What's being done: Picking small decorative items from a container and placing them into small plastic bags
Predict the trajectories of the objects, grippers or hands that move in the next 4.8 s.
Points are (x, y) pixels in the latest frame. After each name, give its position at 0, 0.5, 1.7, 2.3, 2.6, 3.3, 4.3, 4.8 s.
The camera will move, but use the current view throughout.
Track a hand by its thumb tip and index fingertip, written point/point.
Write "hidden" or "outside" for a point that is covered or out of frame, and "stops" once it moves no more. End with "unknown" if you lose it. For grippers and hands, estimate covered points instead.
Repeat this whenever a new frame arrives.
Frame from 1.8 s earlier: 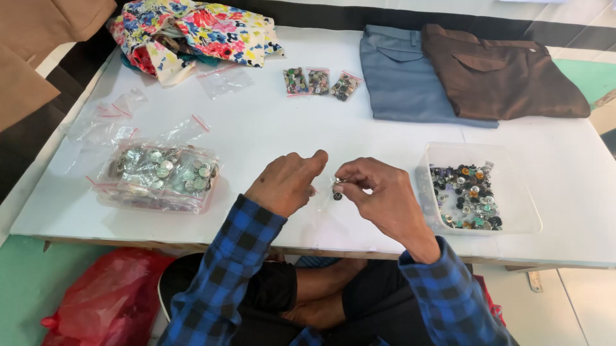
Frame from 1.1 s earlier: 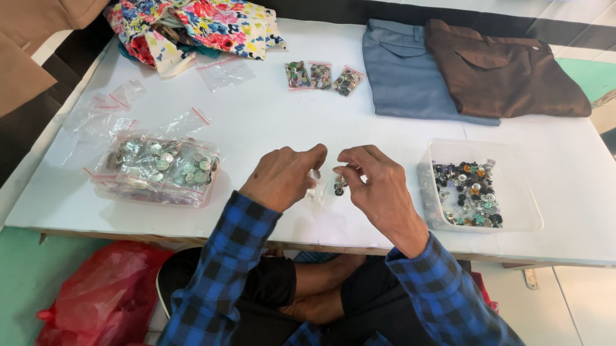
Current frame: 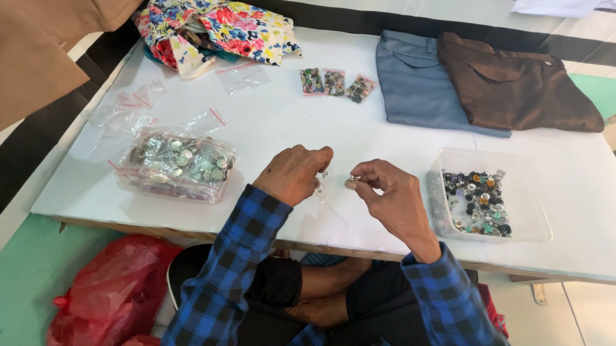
small clear zip bag: (323, 186) (325, 192) (334, 188) (333, 189) (332, 185) (331, 182) (332, 184) (341, 171)
left hand: (314, 183)/(318, 172) (323, 186)/(325, 171) (329, 186)/(333, 168) (325, 183)/(328, 168) (323, 181)/(322, 167) (325, 181)/(325, 167) (327, 179)/(328, 163) (345, 162)/(326, 139)
right hand: (354, 183)/(353, 174) (339, 173)/(335, 160) (356, 170)/(355, 159) (342, 169)/(347, 157) (352, 185)/(350, 173) (356, 185)/(352, 181) (350, 171)/(346, 146) (351, 171)/(345, 142)

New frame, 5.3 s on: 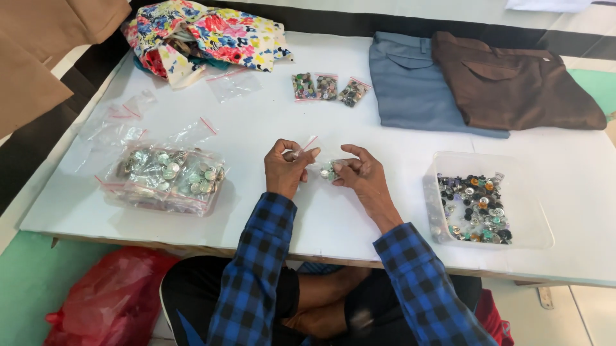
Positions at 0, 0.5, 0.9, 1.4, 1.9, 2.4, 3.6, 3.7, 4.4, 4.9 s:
small clear zip bag: (321, 165) (324, 158) (327, 157) (327, 160) (174, 171) (118, 178) hidden hidden hidden hidden
left hand: (318, 151)/(301, 152) (313, 150)/(305, 153) (314, 155)/(305, 159) (310, 160)/(302, 171) (165, 194)/(138, 198) (118, 184)/(72, 192) (133, 181)/(99, 169) (159, 170)/(138, 156) (459, 202)/(468, 190) (449, 188)/(446, 192)
right hand: (335, 169)/(341, 149) (341, 157)/(348, 137) (340, 166)/(353, 145) (346, 156)/(349, 152) (185, 144)/(183, 130) (141, 154)/(122, 142) (165, 146)/(163, 129) (192, 139)/(190, 126) (492, 200)/(488, 197) (479, 211)/(479, 199)

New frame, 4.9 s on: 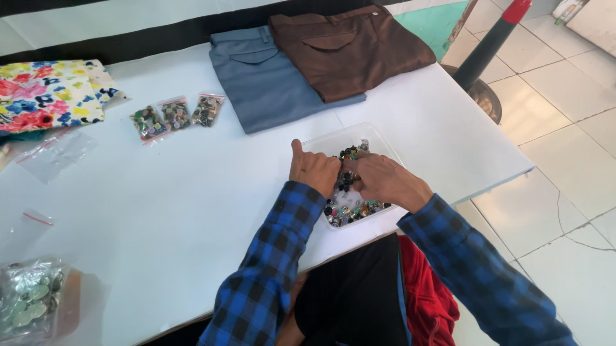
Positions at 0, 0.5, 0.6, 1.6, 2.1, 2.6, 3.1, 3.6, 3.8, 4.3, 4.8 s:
left hand: (323, 175)/(322, 179) (324, 171)/(330, 157) (326, 169)/(331, 153) (338, 170)/(343, 165) (339, 173)/(349, 159) (336, 171)/(344, 163) (332, 189)/(341, 185) (342, 181)/(339, 170) (337, 185)/(339, 173) (345, 177)/(344, 168) (342, 171)/(346, 166)
right hand: (351, 188)/(350, 175) (354, 161)/(347, 150) (352, 159)/(348, 148) (370, 180)/(366, 180) (364, 174)/(358, 171) (363, 174)/(356, 173) (369, 173)/(355, 171) (348, 189)/(345, 191) (355, 182)/(348, 186) (352, 171)/(344, 177) (354, 167)/(344, 161)

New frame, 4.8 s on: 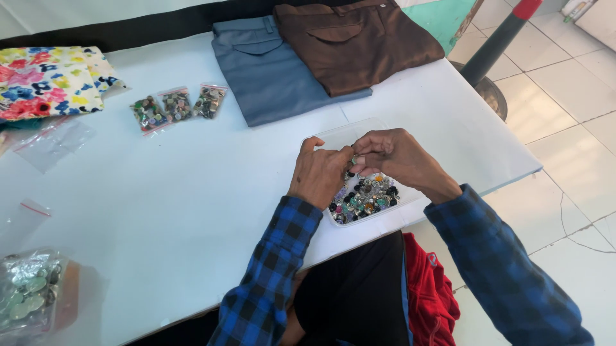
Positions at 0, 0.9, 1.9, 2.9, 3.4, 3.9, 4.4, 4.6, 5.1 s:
pair of round metal buttons: (354, 161) (234, 205) (227, 215) (237, 215) stops
left hand: (345, 166)/(349, 162) (230, 211)/(231, 208) (228, 222)/(222, 217) (227, 213)/(222, 201) (336, 184)/(344, 179) (340, 165)/(334, 171) (339, 161)/(349, 145) (340, 155)/(354, 131) (332, 159)/(352, 118)
right hand: (359, 163)/(349, 156) (244, 205)/(235, 204) (233, 218)/(225, 212) (241, 245)/(236, 224) (387, 156)/(375, 151) (384, 160)/(375, 153) (382, 135)/(373, 137) (381, 148)/(371, 149) (388, 160)/(376, 160)

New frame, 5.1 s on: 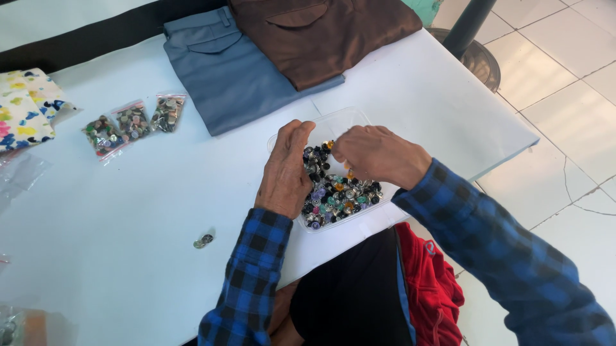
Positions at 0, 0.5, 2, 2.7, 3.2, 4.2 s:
left hand: (297, 168)/(311, 122) (306, 189)/(318, 138) (308, 165)/(313, 159) (307, 165)/(308, 169) (310, 168)/(311, 171) (313, 170)/(313, 170)
right hand: (358, 163)/(346, 163) (364, 174)/(343, 171) (341, 164)/(331, 172) (375, 177)/(361, 184) (383, 188)/(368, 191) (368, 178)/(361, 178)

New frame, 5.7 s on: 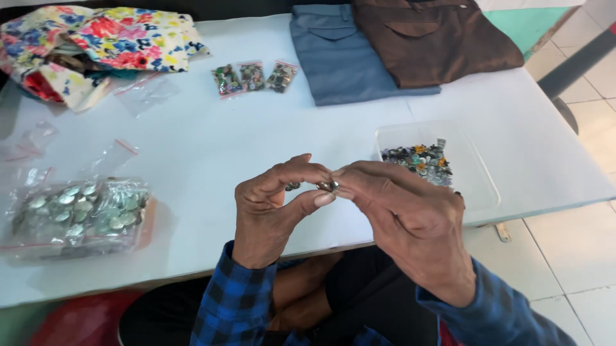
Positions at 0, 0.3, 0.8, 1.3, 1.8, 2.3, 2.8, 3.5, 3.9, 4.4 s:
pair of round metal buttons: (327, 185) (293, 191) stops
left hand: (330, 196)/(322, 181) (287, 200)/(284, 190) (281, 200)/(283, 195) (284, 197)/(279, 189) (286, 195)/(279, 187) (288, 195)/(281, 187) (299, 197)/(287, 184) (397, 168)/(427, 149) (401, 163)/(428, 135) (404, 161)/(422, 141)
right hand: (348, 192)/(339, 170) (300, 190)/(291, 189) (300, 195)/(293, 193) (300, 196)/(299, 181) (299, 194)/(298, 178) (300, 191)/(298, 176) (325, 219)/(320, 197) (447, 157)/(448, 165) (439, 170)/(425, 167) (441, 156)/(435, 159)

